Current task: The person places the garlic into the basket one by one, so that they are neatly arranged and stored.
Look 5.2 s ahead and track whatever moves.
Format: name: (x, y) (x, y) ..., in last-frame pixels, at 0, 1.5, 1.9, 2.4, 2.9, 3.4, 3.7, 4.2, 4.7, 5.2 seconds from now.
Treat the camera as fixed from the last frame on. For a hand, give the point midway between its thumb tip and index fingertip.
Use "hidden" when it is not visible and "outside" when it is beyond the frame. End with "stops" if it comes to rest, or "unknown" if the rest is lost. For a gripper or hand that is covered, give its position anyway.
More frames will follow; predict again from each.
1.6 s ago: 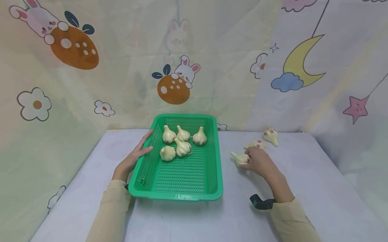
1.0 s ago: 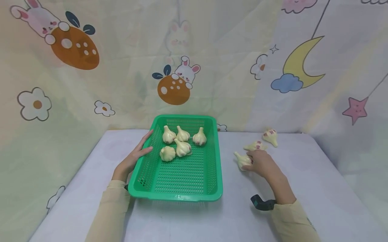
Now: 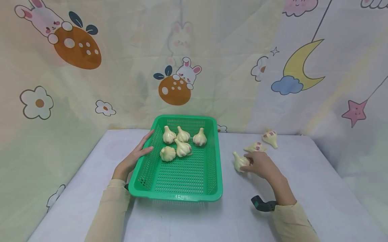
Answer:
white garlic bulb: (242, 163) (235, 154) (233, 151) (217, 143) (193, 138) (177, 142) (172, 150) (172, 162) (170, 166) (168, 164)
right hand: (244, 166) (240, 155) (238, 152) (221, 145) (196, 139) (179, 143) (174, 151) (175, 164) (174, 169) (172, 167)

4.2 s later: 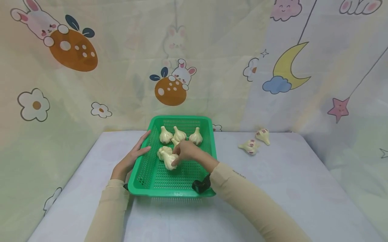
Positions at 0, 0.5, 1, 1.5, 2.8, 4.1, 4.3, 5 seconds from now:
white garlic bulb: (170, 161) (169, 165) (166, 163) (164, 160) (158, 160) stops
right hand: (173, 163) (173, 167) (170, 166) (171, 163) (166, 163) (169, 149) (178, 142) (238, 133)

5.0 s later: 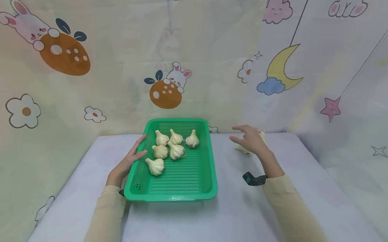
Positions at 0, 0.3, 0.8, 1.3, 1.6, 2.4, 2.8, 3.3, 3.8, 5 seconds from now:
right hand: (234, 134) (244, 140) (248, 145) (249, 148) (251, 149) (251, 149) (251, 151) (248, 153) (246, 154) (244, 150)

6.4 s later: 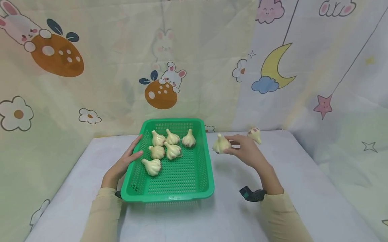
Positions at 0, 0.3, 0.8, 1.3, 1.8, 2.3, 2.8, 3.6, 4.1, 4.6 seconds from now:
garlic bulb with purple marks: (221, 145) (218, 144) (207, 148) (199, 148) (188, 148) (182, 153) (175, 162) (173, 163) stops
right hand: (226, 145) (222, 145) (211, 148) (203, 147) (190, 148) (185, 153) (178, 161) (176, 162) stops

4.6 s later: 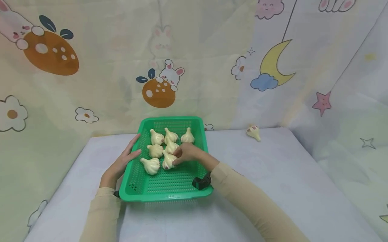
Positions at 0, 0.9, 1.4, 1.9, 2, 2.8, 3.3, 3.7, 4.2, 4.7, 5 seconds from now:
right hand: (173, 161) (176, 157) (208, 130) (251, 131) (254, 132) (258, 133) (256, 131) (257, 134) (255, 133) (255, 135) (256, 137)

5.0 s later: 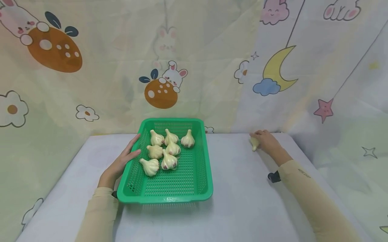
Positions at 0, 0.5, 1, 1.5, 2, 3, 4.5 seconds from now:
garlic bulb with purple marks: (254, 142) (256, 145) (255, 148) (253, 151) (248, 154) (244, 155) (242, 157)
right hand: (257, 141) (258, 145) (258, 148) (255, 151) (250, 154) (245, 154) (247, 159)

